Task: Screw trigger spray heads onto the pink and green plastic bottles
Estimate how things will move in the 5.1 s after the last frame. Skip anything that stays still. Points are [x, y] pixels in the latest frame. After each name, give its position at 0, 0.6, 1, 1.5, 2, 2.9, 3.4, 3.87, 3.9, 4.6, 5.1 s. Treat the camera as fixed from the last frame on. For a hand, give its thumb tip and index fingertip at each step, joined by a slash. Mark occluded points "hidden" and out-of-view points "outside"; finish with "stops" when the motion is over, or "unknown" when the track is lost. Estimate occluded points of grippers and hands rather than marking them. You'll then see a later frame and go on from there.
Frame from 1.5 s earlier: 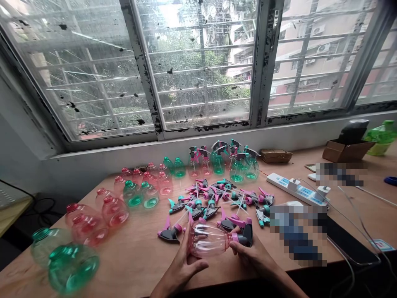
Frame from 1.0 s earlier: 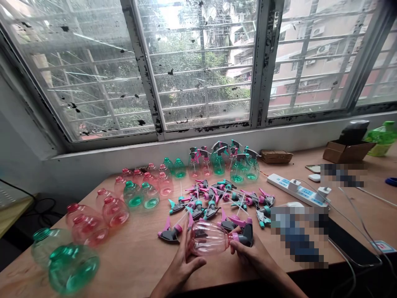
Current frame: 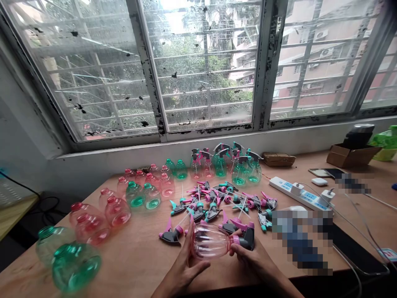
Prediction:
left hand: [208, 262]/[192, 220] [203, 251]/[198, 222] [202, 250]/[202, 228] [208, 264]/[194, 222] [207, 262]/[194, 221] [205, 259]/[194, 223] [206, 264]/[195, 222] [202, 258]/[197, 222] [203, 260]/[197, 222] [206, 264]/[194, 222] [207, 263]/[195, 222]

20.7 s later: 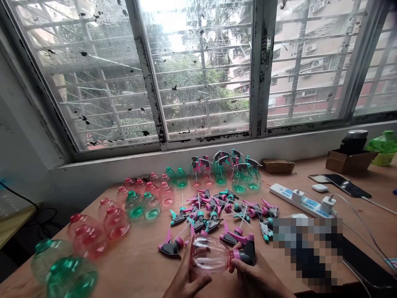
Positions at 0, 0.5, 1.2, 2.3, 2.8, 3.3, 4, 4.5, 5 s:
pink bottle with pink and black spray head: [215, 255] [215, 255] [215, 256] [216, 256] [229, 258] [241, 242] [217, 255] [214, 251] [217, 253]
left hand: [206, 277]/[195, 235] [207, 277]/[197, 234] [206, 278]/[195, 234] [210, 280]/[195, 231] [222, 280]/[208, 232] [240, 259]/[221, 221] [204, 271]/[196, 233] [205, 262]/[192, 229] [212, 270]/[195, 232]
right hand: [232, 259]/[235, 252] [232, 260]/[234, 252] [232, 261]/[234, 254] [233, 258]/[236, 253] [247, 263]/[246, 232] [258, 246]/[262, 224] [234, 254]/[235, 253] [231, 250]/[234, 250] [235, 254]/[237, 251]

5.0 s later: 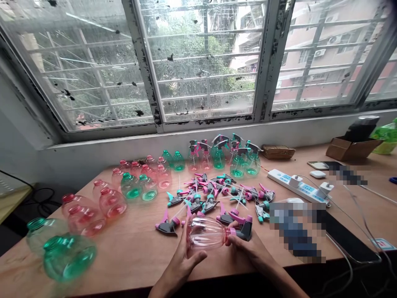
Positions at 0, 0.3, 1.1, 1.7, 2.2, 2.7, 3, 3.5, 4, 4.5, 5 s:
pink bottle with pink and black spray head: [212, 233] [211, 233] [211, 235] [215, 235] [214, 238] [214, 238] [213, 239] [221, 245] [236, 189] [221, 165] [219, 166]
left hand: [206, 249]/[190, 214] [207, 251]/[189, 212] [206, 251]/[190, 213] [206, 251]/[193, 214] [207, 262]/[193, 218] [207, 264]/[192, 219] [207, 265]/[189, 215] [217, 265]/[202, 226] [216, 259]/[202, 219] [216, 265]/[204, 220] [216, 266]/[205, 221]
right hand: [229, 235]/[231, 231] [231, 232]/[231, 233] [230, 235]/[230, 235] [233, 231]/[235, 243] [231, 233]/[234, 244] [231, 237]/[234, 245] [230, 242]/[231, 246] [237, 228]/[249, 250] [237, 184]/[240, 183] [220, 159]/[220, 156] [220, 160]/[220, 158]

